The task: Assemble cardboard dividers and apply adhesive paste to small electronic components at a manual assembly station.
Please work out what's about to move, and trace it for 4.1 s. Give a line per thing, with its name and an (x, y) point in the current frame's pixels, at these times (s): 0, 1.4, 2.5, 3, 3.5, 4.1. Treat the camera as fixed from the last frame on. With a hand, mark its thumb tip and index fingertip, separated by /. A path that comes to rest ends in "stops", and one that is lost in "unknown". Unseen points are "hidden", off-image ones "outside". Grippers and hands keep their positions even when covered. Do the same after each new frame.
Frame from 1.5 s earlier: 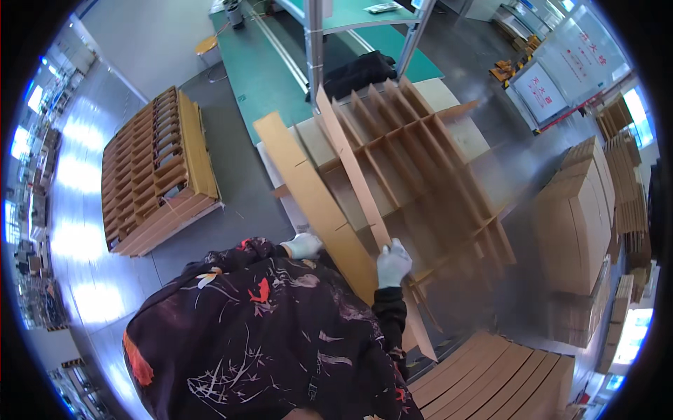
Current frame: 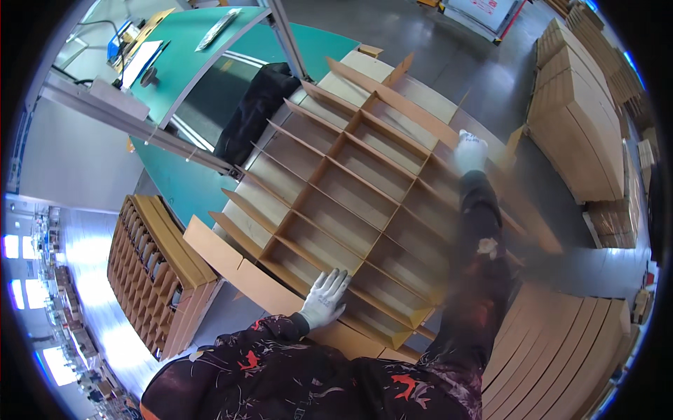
slotted cardboard strip: (276, 297) (276, 297) (276, 297) (276, 297) (276, 297) (338, 311)
left hand: (344, 306)/(349, 277) (388, 118)/(388, 93) (268, 358)/(263, 355) (292, 390)/(293, 386) (275, 385)/(278, 385) (350, 378)/(348, 370)
right hand: (462, 145)/(462, 140) (448, 151)/(459, 136) (296, 330)/(299, 321) (363, 385)/(370, 379) (373, 390)/(383, 384) (442, 349)/(453, 344)

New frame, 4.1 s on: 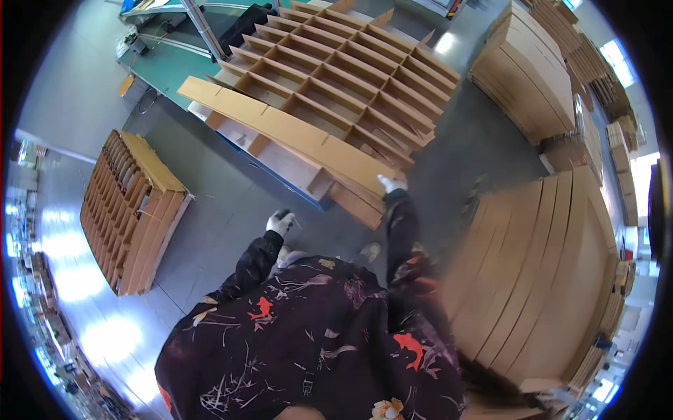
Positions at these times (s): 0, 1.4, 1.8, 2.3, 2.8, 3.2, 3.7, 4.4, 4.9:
slotted cardboard strip: hidden hidden (416, 32) (412, 8) outside outside outside (398, 9) (394, 16)
slotted cardboard strip: (294, 133) (353, 64) (346, 74) stops
left hand: (303, 209)/(302, 204) (421, 76)/(399, 72) (427, 70)/(422, 74) (429, 45)/(426, 48) (433, 35)/(433, 37) (438, 32)/(437, 32) (438, 30)/(438, 30) (434, 37)/(434, 38) (430, 45)/(428, 48)
right hand: (395, 176)/(407, 182) (507, 175)/(507, 174) (495, 108)/(494, 108) (460, 59)/(459, 59) (456, 57)/(457, 60) (405, 20)/(402, 22) (440, 49)/(434, 50) (433, 46)/(424, 48) (434, 53)/(429, 56)

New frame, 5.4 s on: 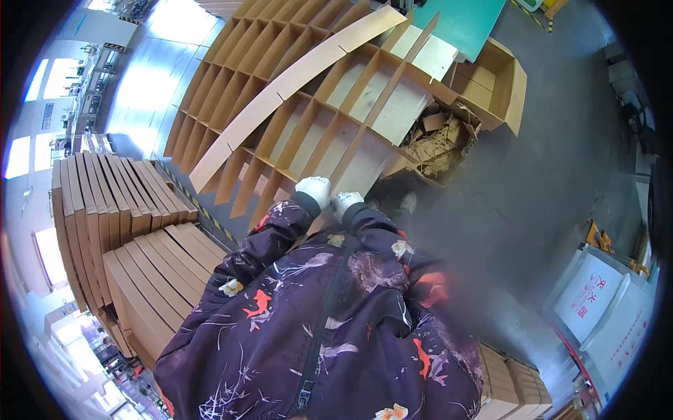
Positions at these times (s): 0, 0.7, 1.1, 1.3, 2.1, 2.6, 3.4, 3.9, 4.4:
slotted cardboard strip: (363, 128) (361, 123) (350, 113) (356, 118) (372, 126) stops
slotted cardboard strip: (276, 94) (276, 94) (276, 94) (276, 94) (372, 123) (380, 125) (384, 136) (375, 152) (384, 153)
left hand: (328, 192)/(323, 192) (335, 192)/(332, 190) (340, 187)/(336, 186) (310, 141)/(303, 125) (338, 164)/(330, 162) (375, 154)/(369, 153) (374, 158)/(372, 158) (356, 196)/(352, 192) (361, 201)/(359, 194)
right hand: (334, 210)/(336, 208) (377, 103)/(395, 81) (382, 95)/(394, 74) (385, 100)/(398, 78) (350, 167)/(357, 169) (446, 236)/(445, 241) (446, 214)/(449, 213) (426, 158)/(427, 138) (409, 126)/(406, 111)

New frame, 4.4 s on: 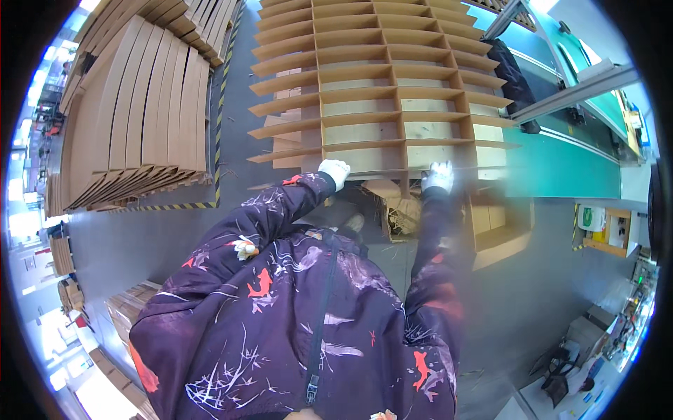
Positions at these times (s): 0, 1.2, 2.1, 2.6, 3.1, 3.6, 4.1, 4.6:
cylindrical motor with wires: hidden hidden hidden hidden (578, 129) (578, 129) (568, 126) (569, 105)
left hand: (341, 178)/(345, 173) (234, 229)/(235, 232) (210, 105)/(211, 109) (239, 11)/(239, 13) outside outside (538, 19)/(540, 21) (555, 46)/(554, 48)
right hand: (426, 176)/(435, 166) (252, 159)/(254, 151) (257, 20)/(259, 22) (327, 1)/(329, 5) outside (489, 9)/(485, 9) (568, 96)/(569, 102) (566, 101)/(565, 107)

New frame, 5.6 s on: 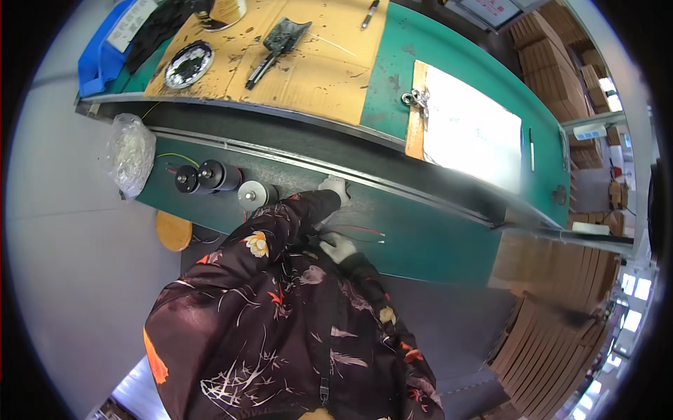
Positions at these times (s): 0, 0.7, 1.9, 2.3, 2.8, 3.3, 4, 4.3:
cylindrical motor with wires: (343, 193) (302, 188) (292, 183) stops
cylindrical motor with wires: hidden hidden (375, 194) (370, 192) (351, 219) (341, 212) stops
left hand: (347, 201)/(341, 187) (301, 186)/(309, 170) (375, 210)/(372, 182) (370, 203)/(362, 180) (358, 217)/(333, 196) (226, 230)/(212, 223) (214, 212)/(216, 205) (202, 194)/(205, 185)
right hand: (321, 244)/(323, 238) (378, 191)/(388, 179) (338, 239)/(345, 230) (370, 254)/(369, 249) (364, 212)/(362, 200) (359, 203)/(373, 193) (176, 200)/(178, 187) (230, 206)/(243, 205)

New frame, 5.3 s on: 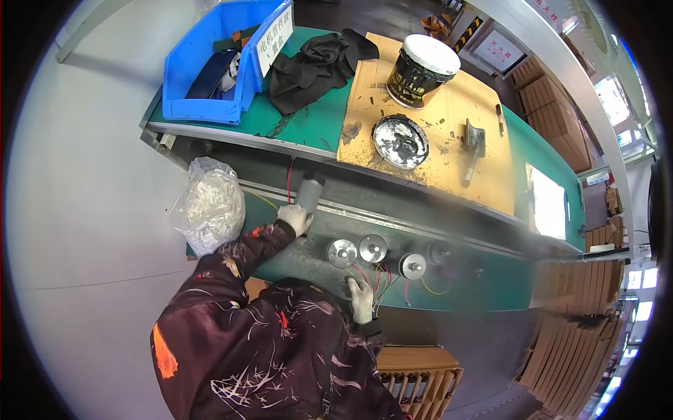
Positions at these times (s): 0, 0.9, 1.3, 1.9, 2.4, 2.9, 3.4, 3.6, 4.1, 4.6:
cylindrical motor with wires: (309, 193) (309, 230) (307, 237) stops
black paste applicator brush: (472, 166) (472, 166) (472, 166) (455, 152) (439, 140) (434, 148) (317, 212) (317, 213) (315, 213) (452, 141)
left hand: (313, 217)/(303, 213) (323, 241)/(310, 217) (297, 253)/(291, 227) (273, 275)/(268, 275) (269, 288)/(265, 288) stops
right hand: (351, 280)/(348, 277) (343, 278)/(343, 278) (380, 251)/(381, 246) (490, 160)/(497, 159) (448, 127)/(456, 135) (428, 143)/(430, 145) (310, 210)/(318, 212) (312, 210)/(319, 212) (310, 212)/(317, 212) (470, 133)/(471, 141)

